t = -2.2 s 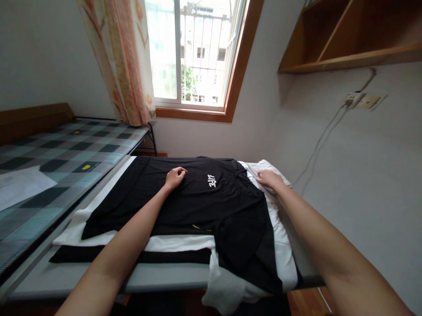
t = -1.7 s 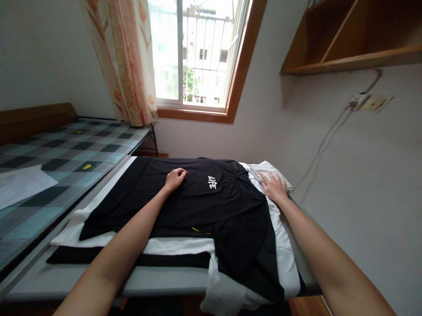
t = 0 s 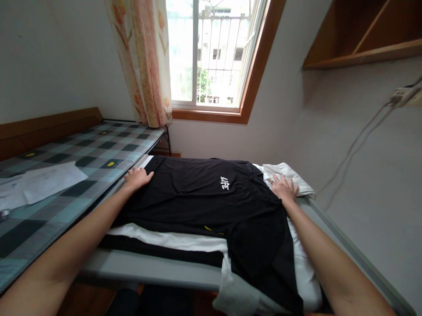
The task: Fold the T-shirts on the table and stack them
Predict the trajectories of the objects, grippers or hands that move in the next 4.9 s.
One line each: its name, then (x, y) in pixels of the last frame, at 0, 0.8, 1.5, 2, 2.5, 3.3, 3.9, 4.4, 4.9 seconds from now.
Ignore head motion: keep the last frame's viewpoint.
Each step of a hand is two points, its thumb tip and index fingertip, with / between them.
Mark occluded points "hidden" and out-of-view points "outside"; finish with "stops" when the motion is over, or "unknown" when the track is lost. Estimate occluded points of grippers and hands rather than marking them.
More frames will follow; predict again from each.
left hand: (153, 172)/(142, 171) (148, 172)/(142, 166) (141, 172)/(137, 168) (141, 172)/(136, 168) (144, 171)/(144, 167) (142, 172)/(144, 166) (147, 166)/(148, 160) (144, 175)/(142, 168) unknown
right hand: (273, 181)/(274, 175) (274, 181)/(274, 175) (270, 180)/(271, 173) (269, 179)/(270, 172) (240, 182)/(241, 175) (240, 189)/(241, 179) (240, 189)/(242, 180) unknown

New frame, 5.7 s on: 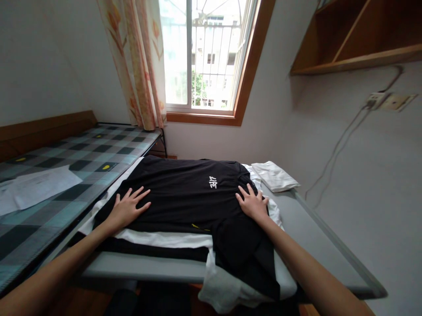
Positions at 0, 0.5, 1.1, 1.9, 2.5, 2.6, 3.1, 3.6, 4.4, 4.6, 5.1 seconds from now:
black T-shirt with LIFE print: (193, 197) (192, 192) (193, 184) stops
spread-out white T-shirt: (191, 241) (192, 231) (193, 212) stops
plain black T-shirt: (165, 252) (164, 241) (169, 220) stops
left hand: (149, 203)/(150, 190) (150, 197)/(150, 186) (155, 185)/(154, 176) (154, 186)/(153, 184) (164, 199)/(163, 198) (163, 198)/(162, 199) (160, 192)/(160, 192) (160, 196)/(159, 194) (157, 189)/(156, 191) (149, 183)/(148, 179) (151, 184)/(150, 178)
right hand: (237, 194)/(239, 186) (233, 188)/(235, 182) (233, 178)/(235, 173) (240, 185)/(243, 188) (246, 187)/(249, 192) (247, 188)/(250, 192) (246, 188)/(250, 192) (244, 187)/(243, 183) (245, 189)/(245, 189) (248, 182)/(249, 182) (250, 183)/(252, 179)

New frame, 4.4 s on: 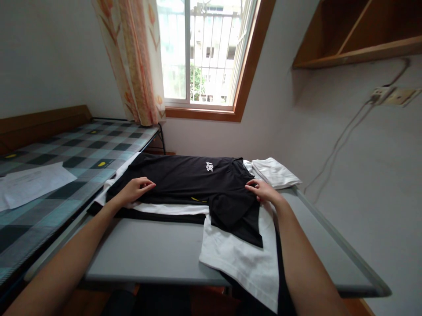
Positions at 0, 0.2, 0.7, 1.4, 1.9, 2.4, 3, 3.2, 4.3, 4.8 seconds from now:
left hand: (155, 186)/(154, 188) (147, 180)/(146, 176) (149, 181)/(147, 175) (155, 187)/(155, 179) (163, 195)/(164, 193) (158, 195)/(159, 195) (138, 181)/(135, 181) (132, 180)/(127, 181) (152, 186)/(152, 177) (157, 184)/(159, 179)
right hand: (246, 186)/(246, 186) (249, 179)/(250, 178) (251, 180)/(253, 176) (255, 181)/(255, 178) (256, 179)/(254, 180) (256, 182)/(253, 179) (252, 183)/(252, 180) (251, 184)/(251, 182) (249, 183)/(248, 183) (249, 183)/(248, 183)

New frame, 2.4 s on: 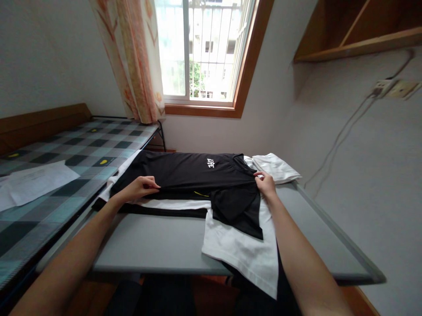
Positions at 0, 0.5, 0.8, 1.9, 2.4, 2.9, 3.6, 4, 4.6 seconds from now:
left hand: (161, 191)/(161, 191) (140, 178)/(138, 178) (134, 177)/(129, 178) (154, 183)/(154, 174) (159, 181)/(160, 176) (207, 193)/(215, 189) (212, 200)/(219, 201) (216, 201)/(217, 199) (216, 193)/(217, 194)
right hand: (256, 177)/(254, 175) (253, 178)/(252, 176) (252, 179)/(252, 178) (249, 179)/(248, 178) (249, 179)/(248, 179) (239, 178)/(238, 180) (239, 181)/(237, 181) (232, 180)/(231, 181) (229, 183)/(230, 184)

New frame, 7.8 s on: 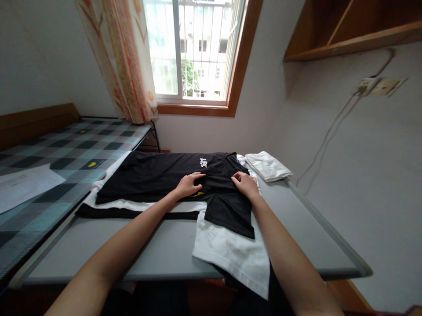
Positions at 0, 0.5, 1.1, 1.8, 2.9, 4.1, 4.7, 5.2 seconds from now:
left hand: (200, 185)/(206, 175) (197, 185)/(203, 172) (202, 184)/(202, 172) (199, 182)/(200, 167) (202, 190)/(202, 187) (200, 192)/(201, 190) (202, 190)/(202, 184) (199, 187)/(199, 182)

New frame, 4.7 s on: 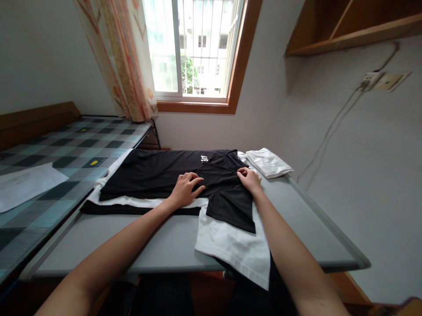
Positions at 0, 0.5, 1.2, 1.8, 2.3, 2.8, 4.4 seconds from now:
right hand: (238, 173)/(238, 172) (238, 173)/(237, 173) (238, 172)/(237, 171) (240, 172)/(237, 172) (240, 173)/(238, 173) (214, 179)/(214, 182) unknown

